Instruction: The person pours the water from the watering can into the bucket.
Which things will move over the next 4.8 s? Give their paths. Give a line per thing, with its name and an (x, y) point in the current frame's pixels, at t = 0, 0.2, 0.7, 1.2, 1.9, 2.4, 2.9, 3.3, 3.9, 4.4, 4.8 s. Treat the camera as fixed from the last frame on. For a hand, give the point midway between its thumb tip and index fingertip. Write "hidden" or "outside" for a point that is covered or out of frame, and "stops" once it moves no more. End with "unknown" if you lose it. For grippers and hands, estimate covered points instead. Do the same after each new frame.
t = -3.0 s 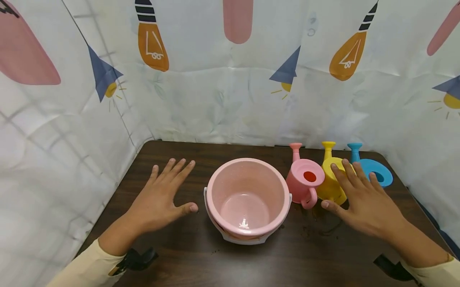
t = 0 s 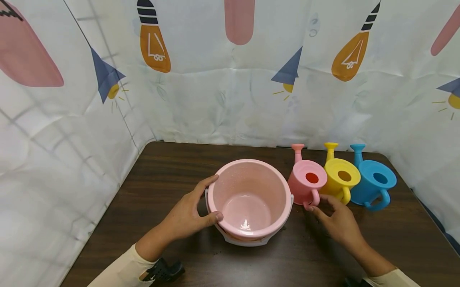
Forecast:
pink watering can: (307, 182) (307, 182) (307, 181) (308, 181) (312, 177) (318, 172) (324, 170) (326, 169) (320, 172) (313, 174) (311, 173)
right hand: (307, 203) (307, 203) (310, 202) (315, 200) (328, 193) (341, 187) (350, 181) (353, 178) (349, 176) (344, 173) (342, 168)

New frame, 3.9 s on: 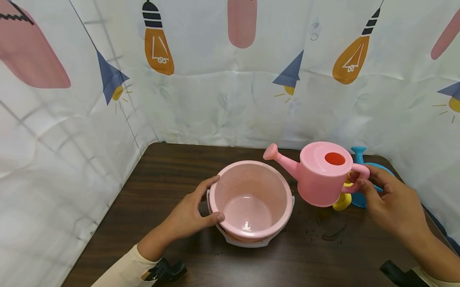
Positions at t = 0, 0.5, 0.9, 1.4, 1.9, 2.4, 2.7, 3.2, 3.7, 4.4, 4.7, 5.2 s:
pink watering can: (321, 173) (315, 175) (312, 174) (308, 173) (304, 172) (303, 170) (301, 169) (300, 169) stops
right hand: (350, 178) (344, 175) (343, 170) (340, 167) (331, 163) (327, 159) (325, 160) (322, 158) (320, 156) (317, 156) stops

